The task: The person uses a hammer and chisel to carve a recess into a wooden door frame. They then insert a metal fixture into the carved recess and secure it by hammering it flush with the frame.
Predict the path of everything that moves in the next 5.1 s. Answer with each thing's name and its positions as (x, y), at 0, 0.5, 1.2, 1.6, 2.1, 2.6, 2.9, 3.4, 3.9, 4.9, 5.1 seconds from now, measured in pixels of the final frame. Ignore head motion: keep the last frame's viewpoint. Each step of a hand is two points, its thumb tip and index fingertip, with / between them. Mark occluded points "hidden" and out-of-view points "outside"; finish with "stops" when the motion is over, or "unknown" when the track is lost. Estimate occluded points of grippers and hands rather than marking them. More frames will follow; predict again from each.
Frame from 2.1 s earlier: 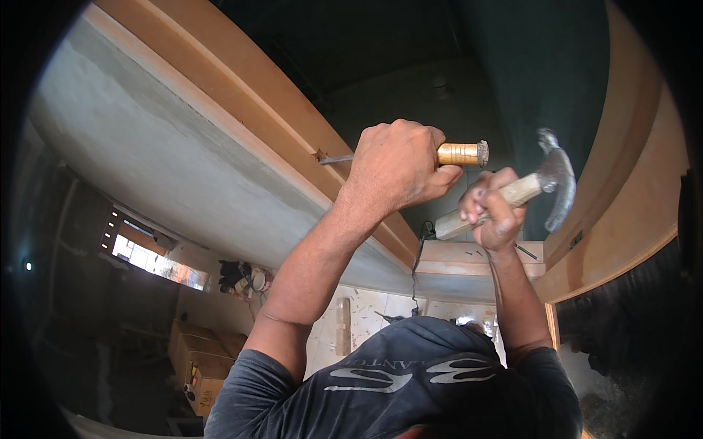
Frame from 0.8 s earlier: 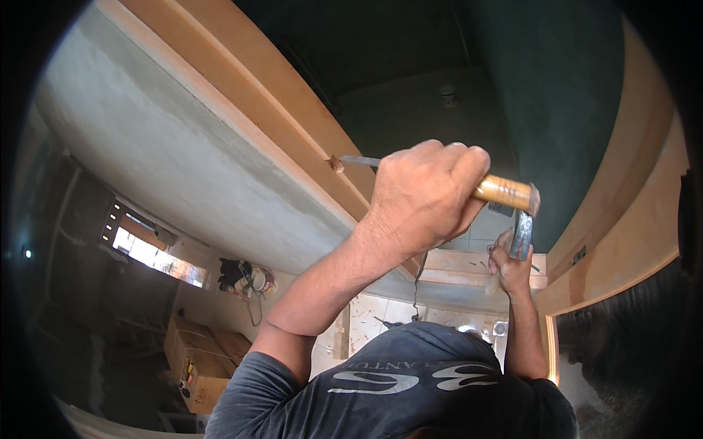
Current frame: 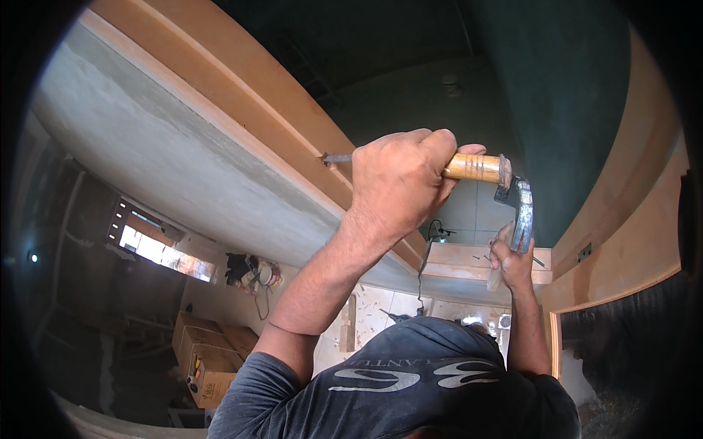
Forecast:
wooden-handled chisel: (459, 166) (453, 161) (447, 147) (447, 142) (451, 144) (441, 137) (462, 146) (461, 173) (455, 172) (452, 167) (449, 172)
claw hammer: (522, 219) (519, 219) (525, 199) (522, 163) (559, 170) (548, 173) (555, 212) (553, 215) (548, 216) (558, 203) (568, 218)
left hand: (480, 160)/(436, 168) (472, 156)/(432, 165) (454, 146)/(431, 148) (456, 139)/(426, 146) (467, 133)/(426, 150) (454, 129)/(418, 143) (455, 141)/(435, 148) (480, 161)/(436, 170) (485, 158)/(430, 175) (480, 150)/(428, 171) (478, 153)/(425, 174)
right hand: (493, 239)/(501, 247) (492, 240)/(498, 244) (493, 210)/(506, 224) (489, 171)/(498, 169) (510, 171)/(520, 174) (510, 181)/(519, 185) (510, 219)/(521, 225) (511, 222)/(519, 230) (505, 225)/(514, 232) (504, 199)/(504, 195) (512, 213)/(514, 206)

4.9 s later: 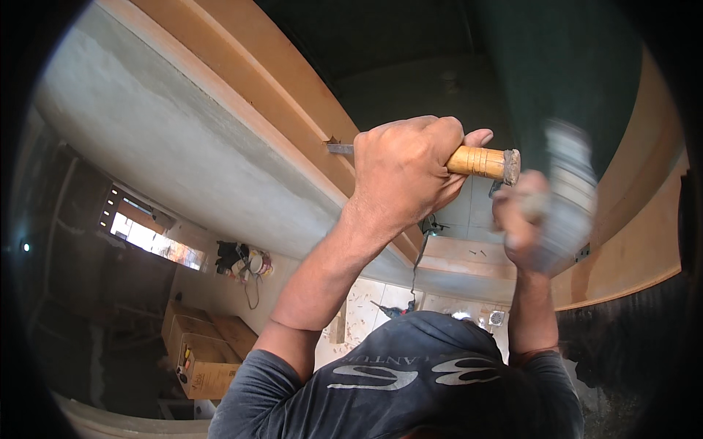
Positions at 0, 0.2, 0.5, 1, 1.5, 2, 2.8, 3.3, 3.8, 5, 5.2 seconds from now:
wooden-handled chisel: (462, 159) (459, 164) (455, 144) (485, 157) (472, 162) (472, 162) (466, 167) (462, 162) (494, 209) (474, 175) (472, 173)
claw hammer: (560, 201) (572, 216) (568, 210) (549, 220) (532, 219) (530, 217) (526, 199) (515, 198) (564, 225) (551, 222) (549, 222)
left hand: (491, 144)/(439, 162) (489, 147)/(436, 164) (486, 131)/(436, 151) (483, 160)/(462, 154) (489, 157)/(450, 159) (489, 157)/(450, 160) (486, 158)/(445, 162) (484, 158)/(441, 162) (503, 196)/(469, 195) (489, 167)/(453, 165) (487, 163)/(447, 166)
right hand: (508, 194)/(509, 190) (518, 208)/(520, 202) (520, 209)/(530, 217) (513, 226)/(517, 231) (499, 226)/(503, 233) (497, 226)/(502, 233) (499, 208)/(506, 207) (488, 211)/(497, 208) (523, 229)/(531, 236) (513, 229)/(520, 233) (511, 228)/(517, 234)

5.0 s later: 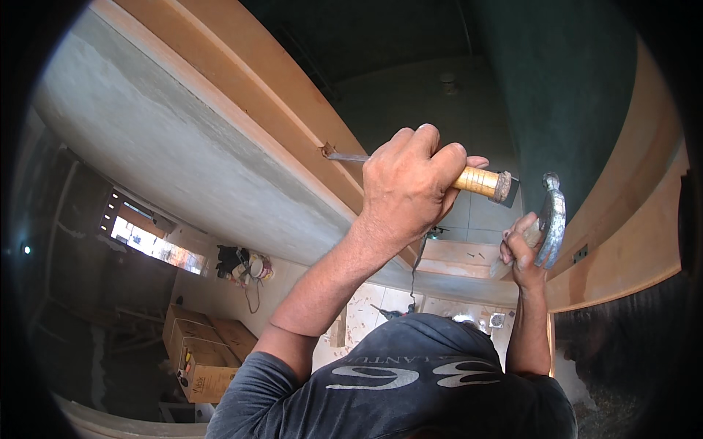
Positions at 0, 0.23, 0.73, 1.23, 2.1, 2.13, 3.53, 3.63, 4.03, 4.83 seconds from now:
wooden-handled chisel: (468, 179) (465, 177) (458, 158) (460, 164) (465, 151) (462, 151) (452, 148) (444, 117) (458, 119) (358, 213)
claw hammer: (548, 225) (546, 225) (517, 183) (520, 194) (550, 211) (549, 211) (541, 179) (546, 189) (547, 202) (537, 224)
left hand: (482, 171)/(446, 169) (481, 166)/(440, 170) (474, 148)/(431, 158) (472, 145)/(431, 158) (478, 134)/(434, 148) (477, 134)/(433, 148) (464, 126)/(425, 140) (448, 107)/(414, 123) (456, 129)/(437, 121) (350, 218)/(321, 156)
right hand: (509, 232)/(516, 236) (508, 231)/(514, 237) (499, 198)/(498, 195) (486, 207)/(496, 212) (508, 217)/(517, 225) (507, 217)/(517, 225) (499, 187)/(508, 193) (497, 198)/(509, 206) (504, 209)/(513, 217) (501, 233)/(510, 244)

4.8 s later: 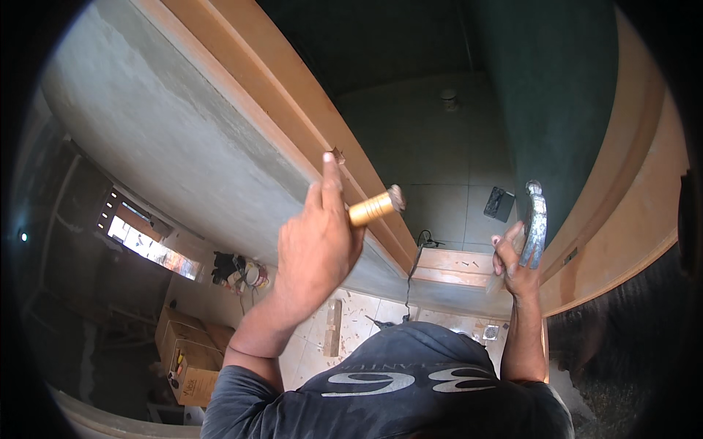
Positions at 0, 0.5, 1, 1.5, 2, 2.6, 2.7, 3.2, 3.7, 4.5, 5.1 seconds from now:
wooden-handled chisel: (362, 212) (374, 238) (435, 286) (382, 258) (354, 256) (378, 243) (378, 242) (369, 243) (345, 265) (445, 211) (455, 235)
claw hammer: (533, 228) (529, 231) (532, 231) (527, 236) (504, 249) (459, 284) (471, 317) (401, 305) (486, 287) (523, 268) (534, 269)
left hand: (355, 216)/(331, 155) (376, 233)/(389, 198) (459, 279)/(413, 266) (419, 255)/(381, 240) (406, 258)/(356, 242) (426, 223)/(376, 226) (426, 222)/(376, 226) (417, 231)/(378, 222) (393, 268)/(371, 237) (464, 198)/(430, 195) (477, 241)/(434, 214)
right hand: (498, 237)/(506, 248) (495, 241)/(503, 253) (495, 240)/(502, 252) (492, 244)/(501, 261) (472, 255)/(483, 264) (451, 280)/(460, 277) (446, 281)/(460, 290) (419, 280)/(432, 292) (462, 284)/(468, 277) (484, 260)/(496, 283) (491, 262)/(501, 279)

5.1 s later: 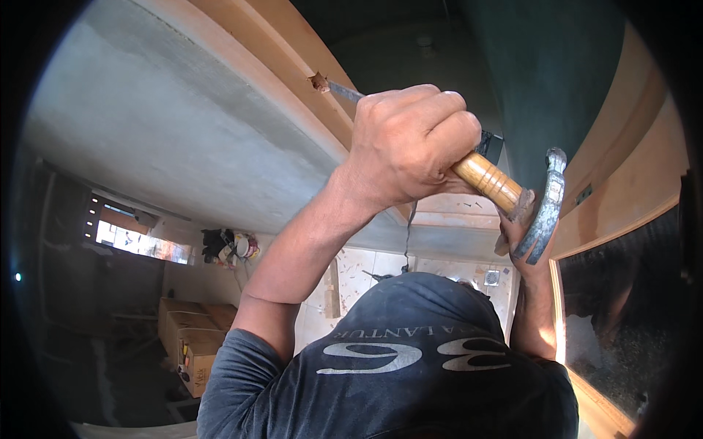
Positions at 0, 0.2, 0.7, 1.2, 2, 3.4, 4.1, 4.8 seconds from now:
wooden-handled chisel: (470, 168) (460, 148) (462, 137) (455, 122) (461, 115) (448, 121) (464, 105) (458, 61)
claw hammer: (546, 209) (543, 212) (539, 216) (537, 213) (574, 213) (549, 192) (562, 200) (549, 184)
left hand: (495, 175)/(444, 144) (492, 153)/(436, 136) (491, 129)/(434, 126) (487, 111)/(428, 115) (490, 101)/(430, 108) (480, 109)/(420, 115) (478, 105)/(461, 92) (453, 67)/(450, 47)
right hand: (500, 202)/(512, 220) (495, 205)/(509, 225) (491, 210)/(506, 232) (492, 208)/(505, 230) (516, 175)/(529, 203) (498, 174)/(509, 194) (519, 184)/(527, 206) (501, 177)/(510, 193)

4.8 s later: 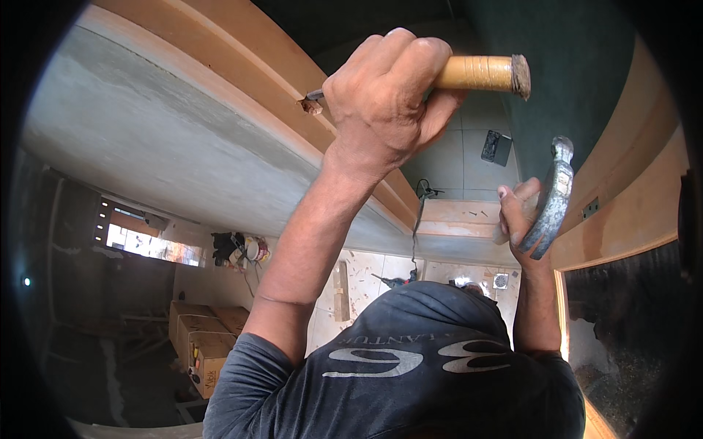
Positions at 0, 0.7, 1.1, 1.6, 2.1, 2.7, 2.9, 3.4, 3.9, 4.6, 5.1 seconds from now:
wooden-handled chisel: (454, 72) (449, 79) (466, 75) (463, 96) (454, 105) (454, 94) (465, 114) (461, 117) (471, 118) (469, 113) (461, 119)
claw hammer: (554, 198) (539, 132) (552, 188) (545, 186) (549, 149) (543, 194) (546, 200) (539, 200) (535, 201) (533, 198) (537, 157)
left hand: (448, 78)/(444, 57) (438, 79)/(430, 67) (449, 76)/(437, 73) (448, 104)/(443, 95) (442, 108)/(436, 98) (437, 89)/(421, 87) (461, 130)/(442, 121) (481, 112)/(433, 115) (487, 110)/(439, 114) (486, 105)/(439, 111) (476, 104)/(428, 115)
right hand: (503, 190)/(513, 207) (501, 140)/(509, 148) (511, 191)/(523, 209) (508, 190)/(519, 211) (488, 155)/(498, 164) (507, 198)/(519, 218) (509, 208)/(520, 226) (504, 210)/(515, 227) (502, 211)/(512, 228) (498, 209)/(510, 224) (508, 162)/(514, 179)

